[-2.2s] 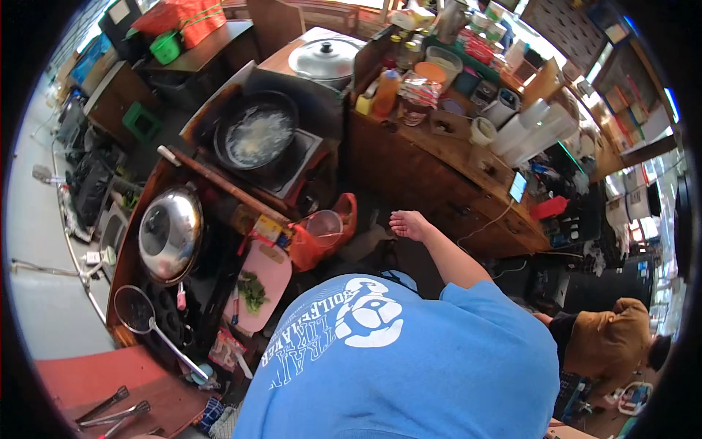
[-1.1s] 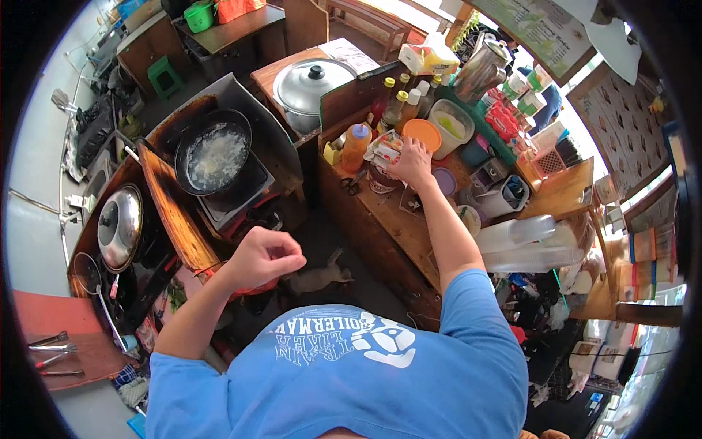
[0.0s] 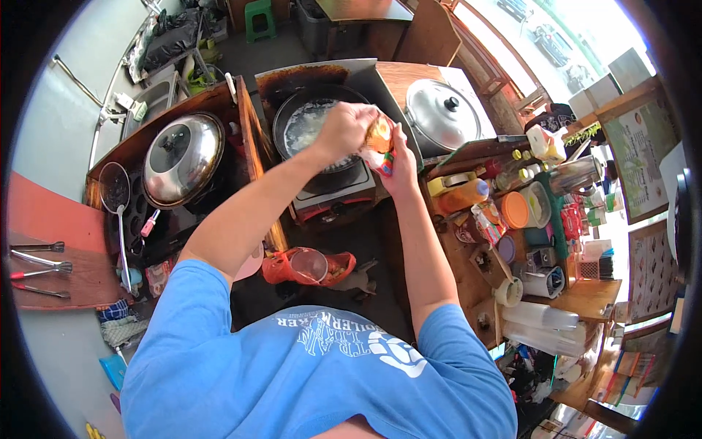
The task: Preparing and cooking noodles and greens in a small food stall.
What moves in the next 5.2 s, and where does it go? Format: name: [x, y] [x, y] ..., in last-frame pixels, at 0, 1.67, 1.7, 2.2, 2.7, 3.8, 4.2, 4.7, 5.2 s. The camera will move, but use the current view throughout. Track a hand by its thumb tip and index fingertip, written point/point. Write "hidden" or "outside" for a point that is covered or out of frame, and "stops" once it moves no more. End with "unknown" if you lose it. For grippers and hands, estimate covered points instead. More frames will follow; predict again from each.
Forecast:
orange and white instant noodle packet: [378, 143] [374, 104] [374, 103] [385, 115] [341, 93] [436, 271] [448, 278] [445, 262] [374, 177]
orange and white instant noodle packet: [489, 222] [489, 222] [489, 222] [489, 222] [489, 222] [485, 219] [482, 215] [472, 220] [372, 130]
yellow instant noodle block: hidden hidden hidden [342, 99] [330, 124] stops
left hand: [377, 113]/[381, 119] [361, 91]/[360, 98] [361, 92]/[359, 99] [331, 91]/[325, 95] [314, 84]/[299, 81] [481, 215]/[478, 200] [478, 204]/[476, 196] [478, 225]/[482, 222] [355, 113]/[361, 104]
right hand: [399, 126]/[381, 124] [410, 101]/[401, 104] [410, 101]/[400, 103] [416, 104]/[414, 116] [341, 86]/[359, 93] [448, 277]/[447, 269] [456, 284]/[462, 281] [473, 238]/[455, 227] [383, 140]/[369, 138]

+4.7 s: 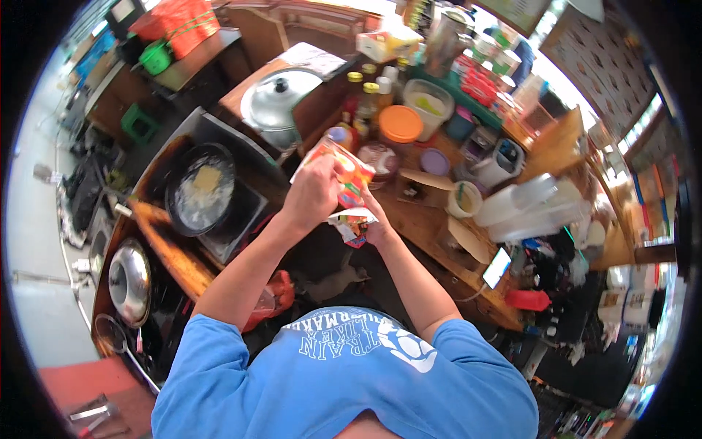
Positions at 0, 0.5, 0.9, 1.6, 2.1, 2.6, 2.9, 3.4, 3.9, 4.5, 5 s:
orange and white instant noodle packet: [352, 226] [234, 206] [211, 177] [248, 179] [212, 189] [213, 186] [208, 197] [266, 254] [459, 342] [514, 358] [503, 345]
orange and white instant noodle packet: [343, 172] [206, 174] [183, 151] [226, 160] [193, 177] [197, 176] [192, 181] [274, 248] [462, 339] [513, 357] [502, 345]
yellow instant noodle block: hidden hidden hidden [193, 172] [205, 200] stops
left hand: [336, 177]/[338, 171] [183, 175]/[186, 163] [169, 162]/[177, 160] [176, 179]/[175, 183] [167, 194]/[161, 192] [176, 206]/[166, 197] [202, 217]/[172, 173] [268, 247]/[277, 244] [469, 341]/[471, 334] [474, 355]/[484, 352] [449, 343]/[455, 337]
right hand: [364, 186]/[344, 187] [217, 175]/[215, 179] [194, 144]/[195, 149] [241, 143]/[238, 156] [195, 169]/[205, 168] [195, 167]/[207, 166] [192, 170]/[200, 169] [282, 262]/[271, 237] [460, 350]/[475, 331] [515, 358]/[515, 361] [502, 349]/[500, 350]

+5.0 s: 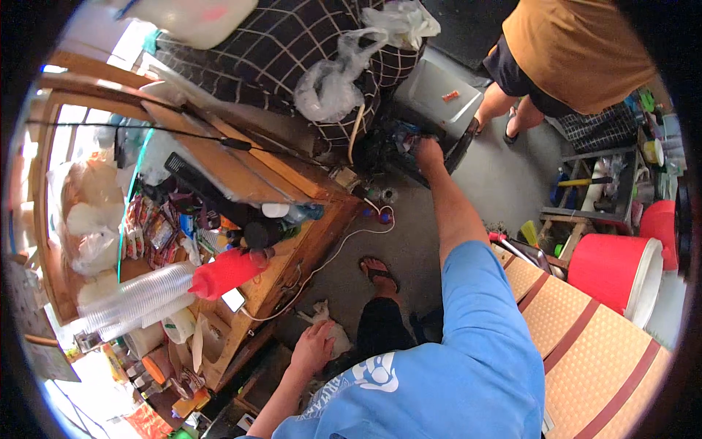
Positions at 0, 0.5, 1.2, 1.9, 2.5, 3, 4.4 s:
left hand: [333, 340]/[331, 322] [301, 393]/[291, 381] outside outside outside outside outside
right hand: [415, 146]/[418, 145] [406, 188]/[405, 181] outside outside outside outside outside

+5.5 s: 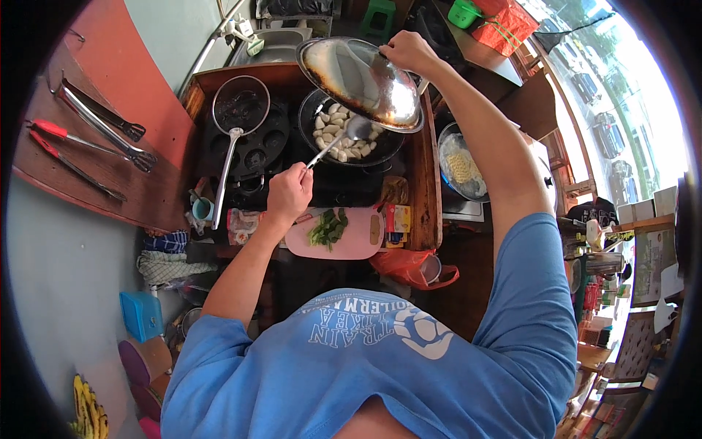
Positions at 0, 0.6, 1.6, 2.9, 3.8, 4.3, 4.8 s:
domed steel wok lid with glass center: [361, 83] [364, 83] [368, 87] [372, 83] [376, 80] [378, 104] [357, 125]
metal spatula with pink handle: [321, 155] [297, 127] [301, 143] [307, 148] [327, 123] [294, 128] [290, 145]
left hand: [311, 171]/[306, 175] [292, 145]/[287, 150] [287, 158]/[282, 161] [291, 162]/[288, 163] [316, 137]/[311, 143] [287, 149]/[283, 151] [280, 168]/[266, 166]
right hand: [381, 49]/[393, 51] [385, 48]/[398, 51] [388, 53]/[399, 54] [388, 47]/[406, 54] [397, 45]/[410, 48] [395, 71]/[406, 72] [361, 103]/[373, 100]

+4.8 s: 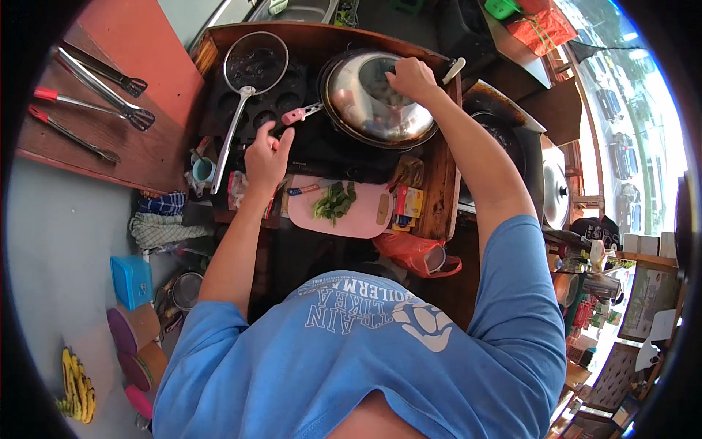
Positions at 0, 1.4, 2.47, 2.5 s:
left hand: [292, 134]/[276, 130] [322, 254]/[319, 254] [442, 317]/[452, 315] [446, 320]/[457, 318]
right hand: [388, 74]/[401, 74] [370, 348]/[366, 351] [415, 364]/[413, 366] [417, 365]/[415, 367]

